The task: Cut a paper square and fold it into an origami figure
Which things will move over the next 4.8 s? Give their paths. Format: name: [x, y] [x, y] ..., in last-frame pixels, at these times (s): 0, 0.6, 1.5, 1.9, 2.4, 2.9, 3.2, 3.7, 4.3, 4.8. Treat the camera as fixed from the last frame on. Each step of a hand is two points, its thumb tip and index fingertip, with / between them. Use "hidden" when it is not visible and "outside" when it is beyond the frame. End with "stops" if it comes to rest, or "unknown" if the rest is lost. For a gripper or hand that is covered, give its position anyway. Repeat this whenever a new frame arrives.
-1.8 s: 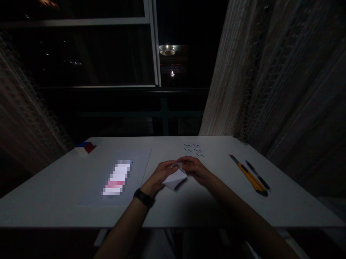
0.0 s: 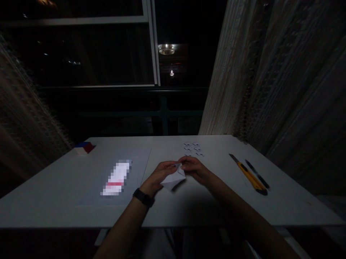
folded white paper: [174, 178] [174, 178] [172, 175] [174, 175] [175, 174] [176, 175] [177, 174] [174, 179] [175, 181] [173, 185]
left hand: [178, 169]/[180, 164] [178, 169]/[179, 164] [175, 161]/[177, 160] [176, 163]/[177, 162] [174, 164]/[176, 165] [176, 166]/[175, 161] [176, 166]/[175, 161] [177, 164]/[176, 161] [178, 164]/[176, 167] [179, 166]/[177, 172]
right hand: [183, 169]/[180, 163] [182, 170]/[180, 163] [181, 166]/[180, 162] [180, 171]/[181, 164] [181, 168]/[179, 168] [181, 163]/[179, 168] [178, 166]/[179, 166] [178, 169]/[179, 167] [178, 171]/[181, 172] [178, 179]/[183, 179]

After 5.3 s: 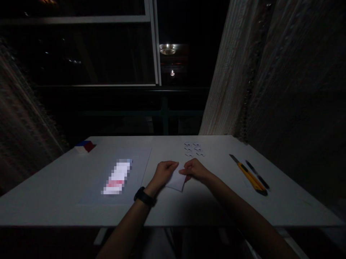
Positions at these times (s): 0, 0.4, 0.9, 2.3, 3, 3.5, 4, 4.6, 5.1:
folded white paper: [176, 181] [178, 180] [178, 179] [176, 179] [182, 172] [181, 167] stops
left hand: [179, 165]/[179, 170] [179, 165]/[178, 169] [179, 165]/[178, 169] [179, 166]/[174, 168] [181, 169]/[177, 168] [179, 166]/[175, 159] [177, 163]/[174, 160] [178, 164]/[178, 165] [178, 163]/[178, 165]
right hand: [179, 172]/[186, 173] [179, 171]/[189, 172] [181, 165]/[185, 172] [178, 172]/[182, 172] [182, 164]/[182, 156] [183, 160]/[184, 159] [184, 164]/[183, 156] [185, 161]/[185, 158] [180, 162]/[184, 165]

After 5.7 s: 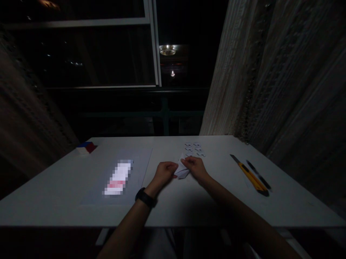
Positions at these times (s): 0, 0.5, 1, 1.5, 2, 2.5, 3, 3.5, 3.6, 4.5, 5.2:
left hand: [179, 166]/[180, 169] [178, 166]/[178, 165] [179, 168]/[176, 164] [177, 165]/[175, 162] [178, 165]/[179, 159] [176, 164]/[175, 159] [178, 167]/[178, 160] [178, 165]/[178, 161] [179, 166]/[178, 161] [179, 165]/[179, 160] [177, 165]/[176, 162]
right hand: [181, 160]/[183, 165] [184, 159]/[182, 165] [180, 167]/[179, 164] [180, 166]/[178, 164] [181, 163]/[177, 162] [181, 165]/[184, 156] [183, 165]/[182, 160] [183, 165]/[180, 161] [183, 165]/[180, 160] [183, 164]/[180, 161] [191, 154]/[182, 157]

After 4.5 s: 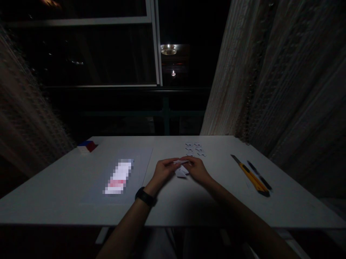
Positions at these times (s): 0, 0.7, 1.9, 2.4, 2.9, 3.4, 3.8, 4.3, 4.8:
left hand: [180, 165]/[180, 160] [177, 165]/[177, 161] [176, 166]/[180, 164] [177, 165]/[175, 162] [177, 163]/[174, 161] [180, 165]/[178, 162] [179, 166]/[178, 165] stops
right hand: [183, 164]/[181, 160] [192, 154]/[182, 157] [183, 165]/[181, 164] [185, 162]/[183, 159] [180, 166]/[180, 159] [182, 164]/[181, 161] [181, 167]/[179, 162] [180, 166]/[183, 167] [181, 164]/[185, 167]

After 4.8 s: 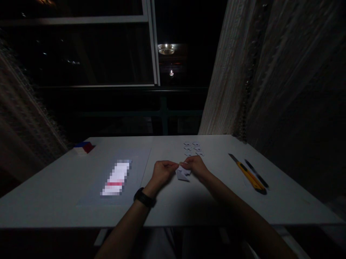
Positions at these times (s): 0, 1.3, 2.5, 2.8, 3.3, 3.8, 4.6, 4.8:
right hand: [179, 164]/[184, 167] [180, 166]/[185, 168] [183, 165]/[188, 167] [189, 154]/[191, 160] [182, 163]/[183, 166] [179, 165]/[181, 167] [181, 167]/[181, 169] [182, 168]/[181, 170]

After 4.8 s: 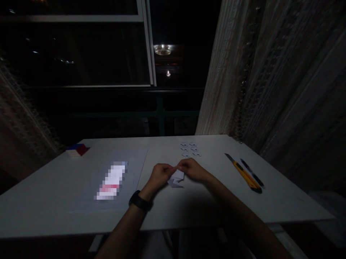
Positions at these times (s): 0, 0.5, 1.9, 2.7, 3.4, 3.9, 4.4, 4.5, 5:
folded white paper: [176, 178] [172, 171] [172, 172] [172, 171] [176, 168] [176, 170] [176, 168] stops
left hand: [177, 168]/[175, 174] [173, 163]/[172, 168] [174, 163]/[172, 169] [172, 161]/[173, 169] [177, 169]/[175, 160] [173, 162]/[176, 164] [172, 161]/[176, 167] stops
right hand: [179, 169]/[177, 171] [185, 163]/[186, 166] [179, 161]/[179, 166] [178, 169]/[175, 161] [182, 163]/[179, 160] [179, 162]/[179, 161] [179, 161]/[180, 162] [179, 162]/[179, 162] [181, 160]/[179, 162]

